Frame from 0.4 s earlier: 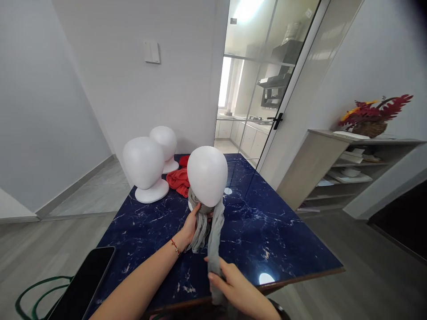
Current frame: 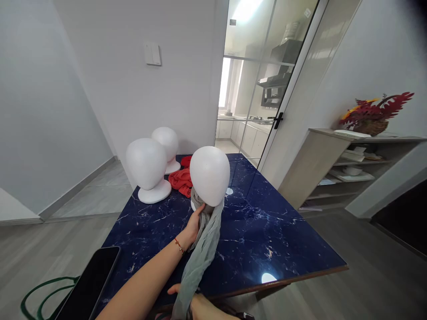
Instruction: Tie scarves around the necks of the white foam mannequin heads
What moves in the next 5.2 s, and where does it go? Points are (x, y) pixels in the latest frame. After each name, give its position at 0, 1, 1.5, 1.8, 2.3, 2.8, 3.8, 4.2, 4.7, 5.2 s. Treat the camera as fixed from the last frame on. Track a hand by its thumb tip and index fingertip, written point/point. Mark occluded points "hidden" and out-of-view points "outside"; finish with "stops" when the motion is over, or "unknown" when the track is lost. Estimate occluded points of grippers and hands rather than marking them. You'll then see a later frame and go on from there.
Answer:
gray scarf: (207, 236) (195, 204) (202, 217) (203, 218) (206, 217) (211, 217) (215, 207) stops
left hand: (206, 206)/(215, 207) (217, 216)/(215, 212) (206, 204)/(213, 210) (204, 204)/(213, 211) (210, 210)/(215, 209) (217, 218)/(220, 217) (226, 199)/(229, 196) (227, 197)/(231, 195) (235, 203)/(234, 199) (228, 201)/(230, 205)
right hand: outside/(169, 292) (169, 185)/(165, 182) unknown

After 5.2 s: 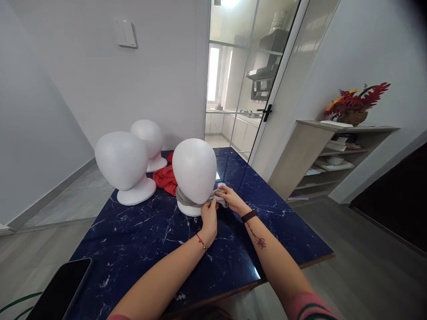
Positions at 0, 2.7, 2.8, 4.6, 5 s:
left hand: (216, 198)/(219, 202) (220, 210)/(213, 196) (217, 212)/(215, 204) (226, 218)/(225, 198) (214, 216)/(214, 216)

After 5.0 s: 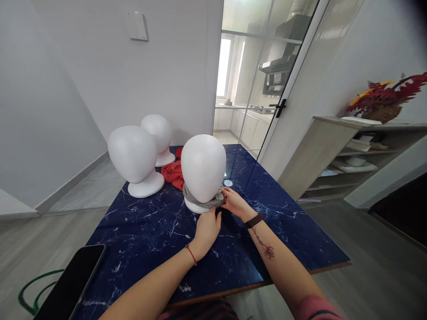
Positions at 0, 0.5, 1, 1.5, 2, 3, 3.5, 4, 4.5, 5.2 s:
left hand: (220, 213)/(221, 213) (221, 201)/(220, 208) (223, 205)/(221, 213) (220, 208)/(219, 214) (221, 206)/(218, 215) (224, 207)/(222, 215) (215, 207)/(214, 205) (220, 209)/(219, 207) (217, 217)/(214, 217) (206, 220)/(207, 224)
right hand: (219, 189)/(221, 190) (218, 190)/(221, 189) (220, 193)/(220, 193) (221, 183)/(222, 186) (219, 201)/(222, 198) (219, 194)/(220, 197) (218, 196)/(218, 195) (218, 192)/(221, 186) (227, 181)/(224, 181) (225, 177)/(224, 180)

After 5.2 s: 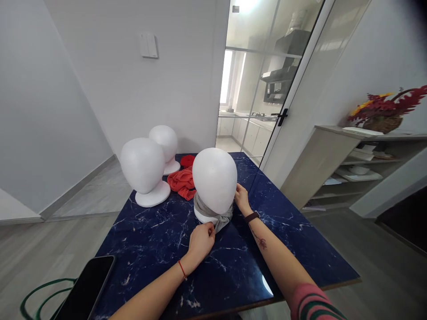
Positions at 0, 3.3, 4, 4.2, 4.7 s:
gray scarf: (216, 217) (240, 160) stops
white foam mannequin head: (215, 182) (243, 144) stops
left hand: (214, 231)/(215, 236) (240, 213)/(241, 195) (239, 213)/(241, 196) (237, 208)/(240, 195) (186, 197)/(184, 194)
right hand: (231, 188)/(231, 190) (252, 159)/(251, 158) (233, 162)/(249, 161) (232, 173)/(244, 171) (221, 207)/(220, 207)

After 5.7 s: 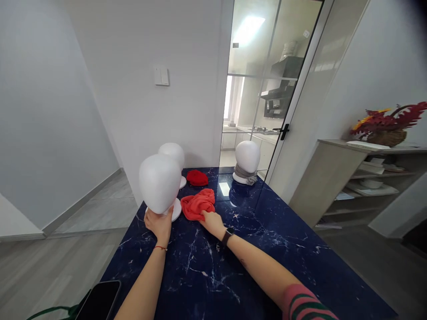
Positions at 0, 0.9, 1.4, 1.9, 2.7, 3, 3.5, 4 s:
coral red scarf: (197, 205) (270, 234) (261, 247) (242, 276) (277, 255) (269, 231) (246, 200) (221, 158)
right hand: (201, 219)/(203, 216) (286, 259)/(285, 264) unknown

